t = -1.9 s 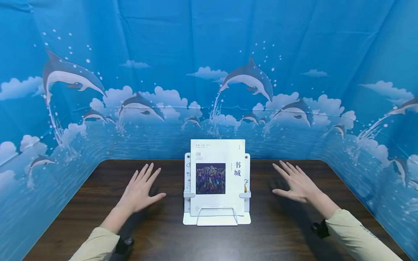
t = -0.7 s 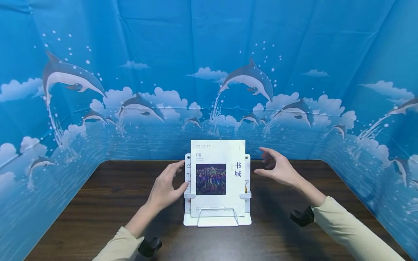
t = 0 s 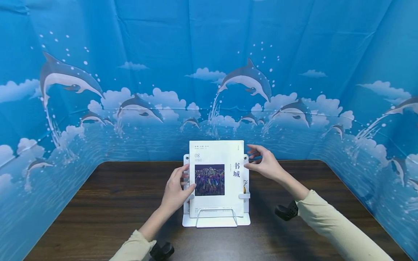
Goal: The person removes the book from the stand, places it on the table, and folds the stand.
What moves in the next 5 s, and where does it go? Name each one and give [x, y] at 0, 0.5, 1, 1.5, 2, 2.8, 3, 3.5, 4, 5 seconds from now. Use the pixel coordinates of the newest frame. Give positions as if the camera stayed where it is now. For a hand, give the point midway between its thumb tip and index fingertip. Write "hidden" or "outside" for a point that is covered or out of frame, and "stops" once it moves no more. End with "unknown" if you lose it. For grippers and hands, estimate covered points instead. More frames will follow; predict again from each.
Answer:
white book with purple cover picture: [217, 179] [217, 179] [217, 179] [217, 179] [217, 180] [216, 180] [216, 180] [215, 180] [215, 178] [218, 161]
left hand: [188, 175] [187, 174] [187, 174] [186, 174] [187, 174] [186, 174] [186, 174] [185, 174] [185, 172] [187, 157]
right hand: [241, 155] [238, 150] [238, 151] [238, 156] [238, 166] [237, 172] [237, 171] [235, 171] [236, 169] [240, 154]

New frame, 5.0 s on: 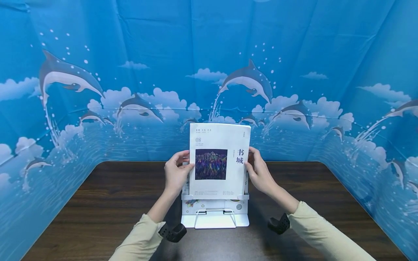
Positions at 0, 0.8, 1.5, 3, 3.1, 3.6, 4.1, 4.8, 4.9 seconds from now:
white book with purple cover picture: [219, 162] [230, 154] [249, 168] [293, 199] [294, 201] [297, 208] [297, 211] stops
left hand: [187, 158] [196, 151] [216, 162] [259, 189] [260, 192] [263, 200] [264, 204] stops
right hand: [241, 155] [253, 147] [271, 155] [303, 183] [303, 186] [305, 194] stops

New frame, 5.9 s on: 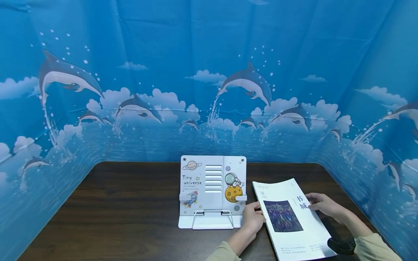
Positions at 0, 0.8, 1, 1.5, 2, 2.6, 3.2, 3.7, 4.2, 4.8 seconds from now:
right hand: [302, 202] [302, 205] [302, 206] [302, 207] [302, 206] [293, 195] [276, 191] [260, 187] [245, 185] [240, 185]

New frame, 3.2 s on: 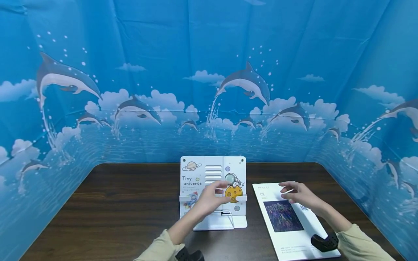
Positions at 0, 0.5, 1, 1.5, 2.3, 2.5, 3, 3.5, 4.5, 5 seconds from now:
left hand: [225, 192] [182, 185] [172, 184] [176, 184] [177, 185] [177, 185] [176, 191] [177, 200] [174, 190] [173, 178]
right hand: [275, 191] [259, 187] [245, 185] [239, 185] [239, 185] [239, 185] [237, 181] [233, 176] [237, 176] [233, 197]

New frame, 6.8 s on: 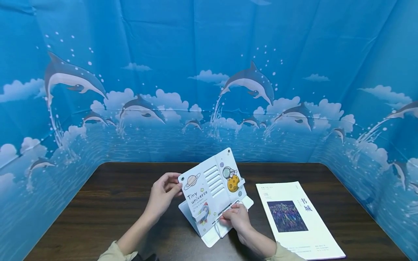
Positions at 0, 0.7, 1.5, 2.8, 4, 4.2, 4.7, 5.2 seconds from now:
white folding book stand with space cartoons: [214, 193] [213, 196] [216, 196] [217, 197] [216, 195] [217, 195] [217, 195] [224, 197]
left hand: [177, 181] [179, 192] [192, 203] [199, 206] [201, 207] stops
right hand: [222, 211] [223, 208] [227, 202] [228, 200] [203, 203] [203, 202] [205, 202] [219, 199]

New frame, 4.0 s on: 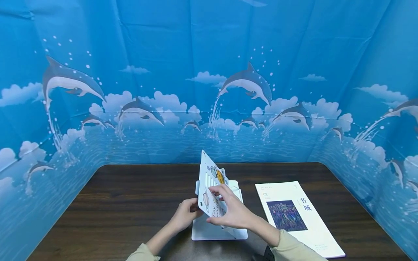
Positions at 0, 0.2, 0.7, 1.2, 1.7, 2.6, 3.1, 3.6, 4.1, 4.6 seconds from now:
white folding book stand with space cartoons: [216, 196] [216, 196] [216, 196] [223, 198] [228, 199] [228, 199] [223, 198] [217, 196] [215, 196] [211, 196]
left hand: [200, 208] [200, 208] [200, 210] [203, 210] [203, 213] [203, 211] [200, 192] [201, 194] [197, 196] [190, 200]
right hand: [202, 204] [202, 203] [204, 203] [218, 199] [225, 199] [225, 203] [220, 206] [212, 208] [210, 210] [213, 215]

